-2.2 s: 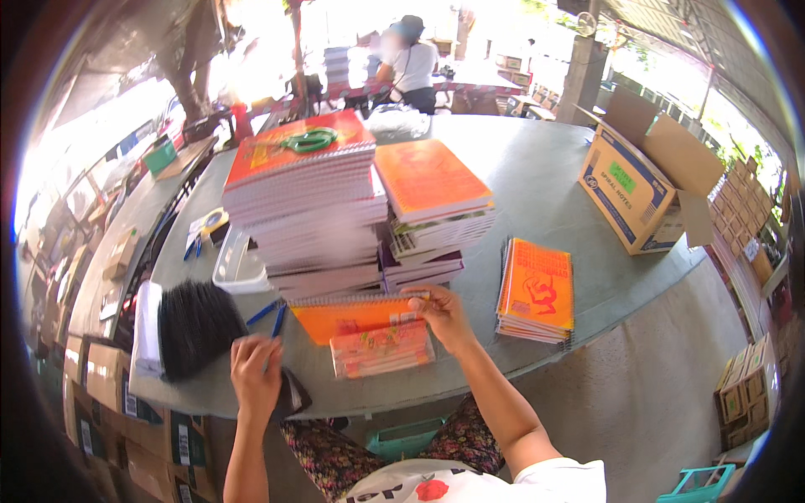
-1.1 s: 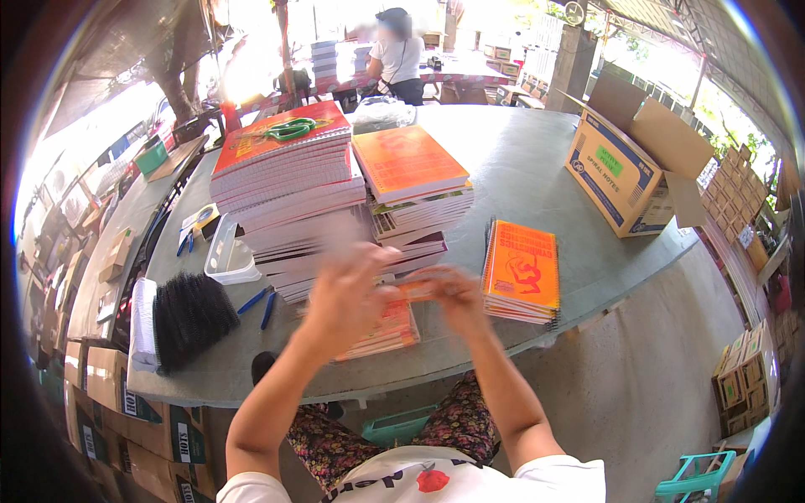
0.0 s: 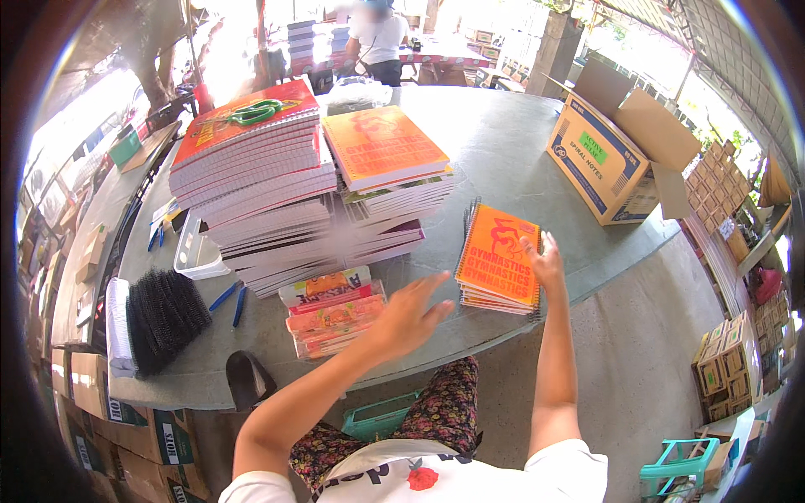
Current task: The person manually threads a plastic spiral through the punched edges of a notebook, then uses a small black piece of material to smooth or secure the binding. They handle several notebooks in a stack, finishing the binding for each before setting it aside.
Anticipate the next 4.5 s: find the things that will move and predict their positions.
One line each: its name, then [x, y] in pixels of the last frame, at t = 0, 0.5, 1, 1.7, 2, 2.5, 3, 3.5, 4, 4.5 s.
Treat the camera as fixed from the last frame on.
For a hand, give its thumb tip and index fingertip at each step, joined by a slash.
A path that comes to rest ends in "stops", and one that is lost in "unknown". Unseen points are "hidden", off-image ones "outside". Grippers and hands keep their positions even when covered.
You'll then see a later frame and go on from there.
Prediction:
orange spiral notebook: hidden hidden hidden hidden [441, 212] [325, 273] [342, 294] [297, 304] [327, 307] [330, 291]
orange spiral notebook: hidden hidden hidden hidden hidden [301, 249] [331, 283] [323, 284] [314, 284] [302, 284]
orange spiral notebook: [382, 142] [382, 142] [382, 142] [388, 147] [342, 138] [301, 237] [335, 274] [332, 271] [328, 267] [323, 262]
left hand: [441, 302]/[435, 272] [467, 244]/[446, 249] [444, 330]/[448, 303] [401, 360]/[402, 342] [329, 279]/[294, 233] [302, 306]/[293, 279] [240, 320]/[231, 299] [154, 335]/[150, 344] [147, 334]/[139, 338] [116, 312]/[115, 315]
right hand: [517, 241]/[534, 230] [518, 252]/[529, 240] [353, 196]/[345, 158] [389, 192]/[371, 181] [546, 203]/[540, 186] [391, 223]/[382, 220] [394, 241]/[400, 230] [317, 281]/[313, 254] [307, 327]/[288, 320] [268, 310]/[286, 296]

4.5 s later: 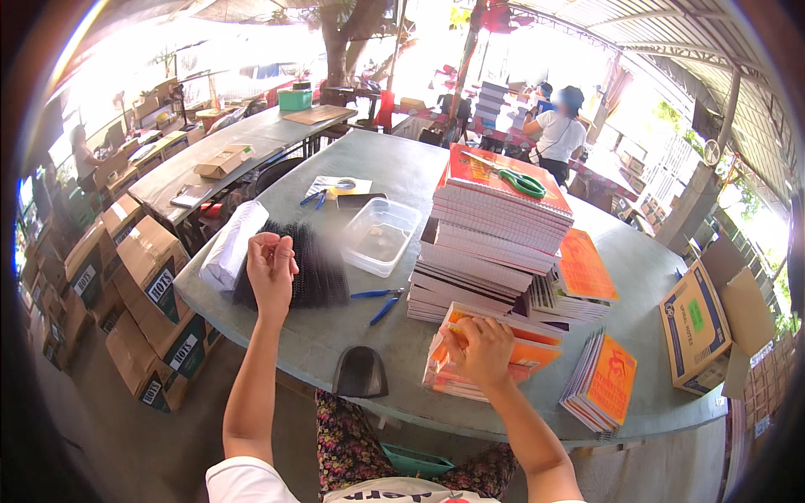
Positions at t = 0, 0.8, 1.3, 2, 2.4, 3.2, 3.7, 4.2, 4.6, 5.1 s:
orange spiral notebook: [503, 347] [505, 346] [504, 348] [497, 351] [489, 349] [502, 348] [491, 342] [495, 344] [487, 350] [486, 345]
small black rubber pad: [360, 372] [360, 372] [360, 372] [360, 372] [360, 372] [428, 337] [434, 333] [446, 349] [452, 345] [468, 357]
black plastic spiral coil: [277, 249] [390, 330] [383, 331] [366, 331] [408, 317] [456, 332] [465, 339] [477, 337] [487, 338] [485, 333]
left hand: [281, 239]/[275, 239] [437, 333]/[440, 322] [432, 330]/[435, 323] [432, 322]/[435, 316] [413, 332]/[405, 323] [419, 355]/[431, 328] [429, 337]/[440, 321] [440, 335]/[446, 319] [448, 333]/[455, 311] [450, 332]/[454, 320]
right hand: [441, 334]/[461, 331] [450, 336]/[454, 321] [448, 336]/[451, 327] [450, 332]/[449, 321] [444, 325]/[450, 318] [462, 340]/[465, 329] [481, 346]/[478, 337] [481, 346]/[477, 330] [508, 362]/[508, 343] [514, 354]/[515, 346]

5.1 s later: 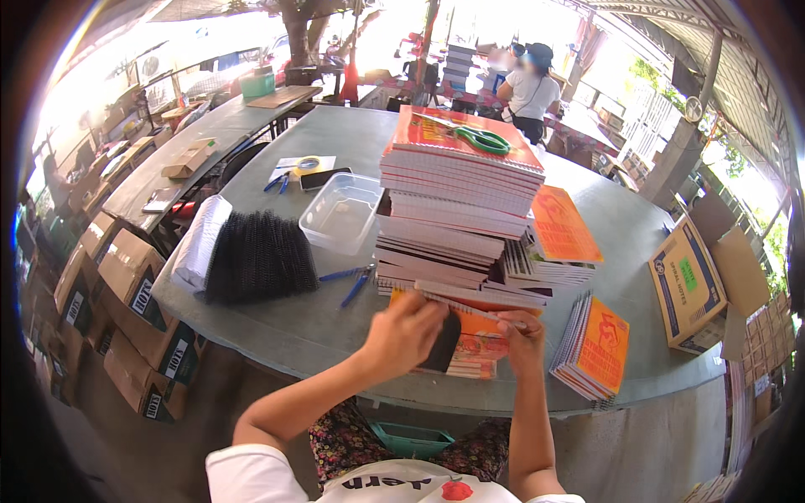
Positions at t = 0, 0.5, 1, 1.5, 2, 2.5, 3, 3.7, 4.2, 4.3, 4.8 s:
orange spiral notebook: [465, 319] [478, 322] [467, 322] [466, 328] [456, 332] [451, 326] [453, 325] [469, 327] [575, 373] [604, 360] [600, 343]
small black rubber pad: [439, 340] [468, 341] [499, 338] [481, 315] [510, 324] [321, 352] stops
black plastic spiral coil: [463, 307] hidden hidden hidden hidden [451, 312] [450, 312] [460, 317] [606, 379] [636, 380] [623, 357]
left hand: [420, 311]/[422, 298] [463, 316]/[472, 298] [477, 316]/[494, 297] [474, 317]/[480, 299] [499, 330]/[510, 307] [324, 335]/[320, 321] [506, 340]/[514, 319] [425, 323]/[430, 304] [559, 442]/[580, 419] [566, 444]/[587, 418] [500, 398]/[513, 382]
right hand: [496, 328]/[496, 319] [495, 327]/[497, 320] [504, 331]/[500, 323] [517, 321]/[504, 315] [530, 319]/[514, 308] [513, 328]/[509, 323] [501, 337]/[498, 330] [502, 335]/[503, 321] [600, 381]/[618, 351] [628, 377]/[644, 349] [617, 360]/[621, 351]

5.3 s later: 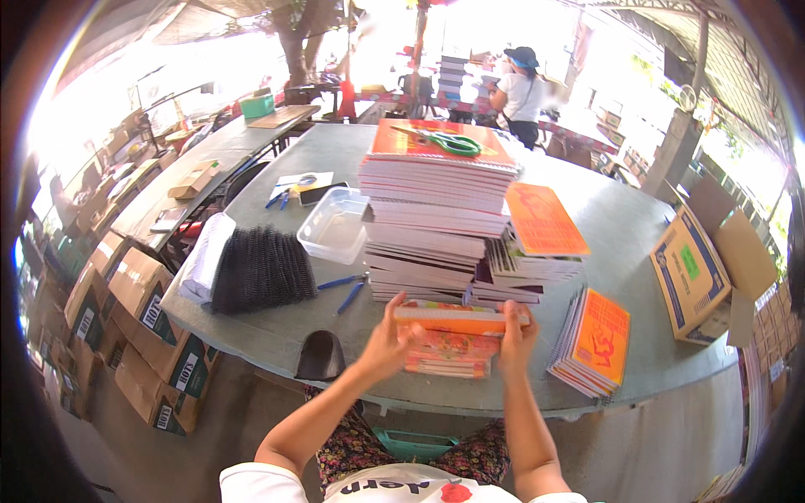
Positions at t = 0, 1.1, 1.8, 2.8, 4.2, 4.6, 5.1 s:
small black rubber pad: [320, 356] [320, 356] [320, 356] [320, 356] [397, 331] [377, 301] [400, 303]
black plastic spiral coil: hidden [238, 239] [341, 286] [352, 308] [422, 304] [427, 316] [437, 318]
left hand: [393, 309]/[387, 286] [239, 260]/[232, 257] [338, 293]/[339, 277] [387, 305]/[384, 293] [385, 313]/[391, 295] [386, 309]/[385, 291] [412, 322]/[417, 303]
right hand: [507, 309]/[504, 304] [417, 315]/[419, 291] [395, 310]/[410, 300] [400, 310]/[403, 300] [463, 325]/[460, 315] [453, 325]/[450, 318] [455, 328]/[452, 316]

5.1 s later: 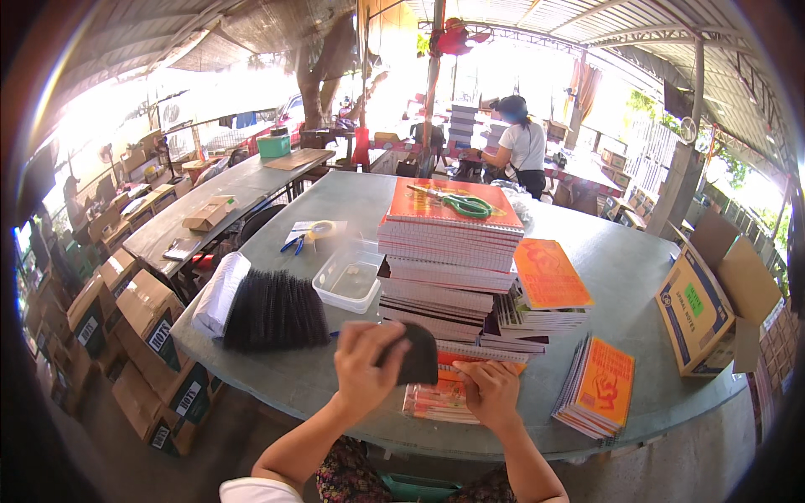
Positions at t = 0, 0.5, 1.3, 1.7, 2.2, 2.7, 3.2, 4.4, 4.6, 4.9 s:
orange spiral notebook: [453, 372] [464, 374] [466, 382] [449, 379] [445, 375] [454, 374] [449, 375] [451, 373] stops
small black rubber pad: [413, 353] [438, 362] [460, 343] [464, 368] [435, 447] [334, 404] stops
black plastic spiral coil: [445, 367] [465, 368] [469, 380] [458, 375] [445, 370] [454, 371] [452, 368] [455, 366] stops
left hand: [422, 371]/[428, 354] [434, 368]/[437, 350] [444, 338]/[448, 318] [460, 368]/[467, 353] [445, 416]/[451, 397] [430, 385]/[442, 374] [466, 380]/[473, 367] [464, 378]/[461, 368] [464, 377]/[462, 361] [470, 374]/[468, 358]
right hand: [462, 377]/[459, 366] [483, 378]/[485, 370] [505, 375]/[481, 375] [503, 370]/[487, 369] [505, 371]/[491, 369] [478, 381]/[477, 369] [487, 384]/[487, 370] [489, 375]/[495, 368] [485, 381]/[488, 370] [484, 379]/[486, 369]

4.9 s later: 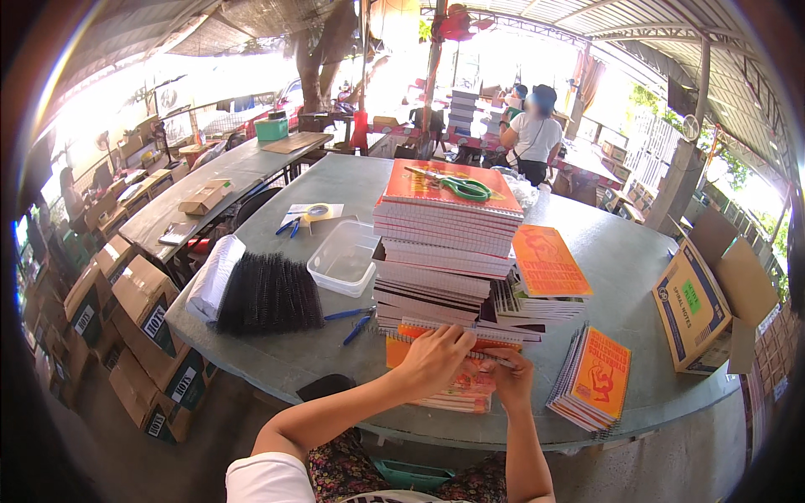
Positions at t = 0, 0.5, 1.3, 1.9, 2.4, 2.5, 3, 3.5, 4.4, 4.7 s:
orange spiral notebook: [450, 358] [447, 360] [448, 362] [439, 363] [642, 316] [615, 364] [600, 372] stops
orange spiral notebook: [478, 341] [478, 341] [478, 341] [478, 341] [478, 341] [478, 341] [478, 341] [457, 356] stops
black plastic spiral coil: [453, 350] [450, 353] [444, 356] [436, 352] [636, 308] hidden hidden hidden hidden hidden
black plastic spiral coil: hidden hidden hidden hidden hidden hidden hidden hidden [348, 337] [380, 337]
left hand: [464, 362]/[463, 345] [456, 363]/[460, 345] [472, 366]/[468, 352] [493, 379]/[497, 365] [434, 355]/[431, 347] [442, 369]/[438, 362] [396, 341]/[390, 321] [328, 312]/[309, 318] [355, 349]/[360, 319] [390, 343]/[388, 330]
right hand: [478, 367]/[481, 357] [484, 365]/[483, 353] [488, 367]/[492, 353] [475, 373]/[478, 364] [638, 374]/[647, 358] [580, 385]/[593, 370] [536, 364]/[543, 352] [522, 345]/[511, 353] [409, 341]/[412, 333] [414, 341]/[418, 331]

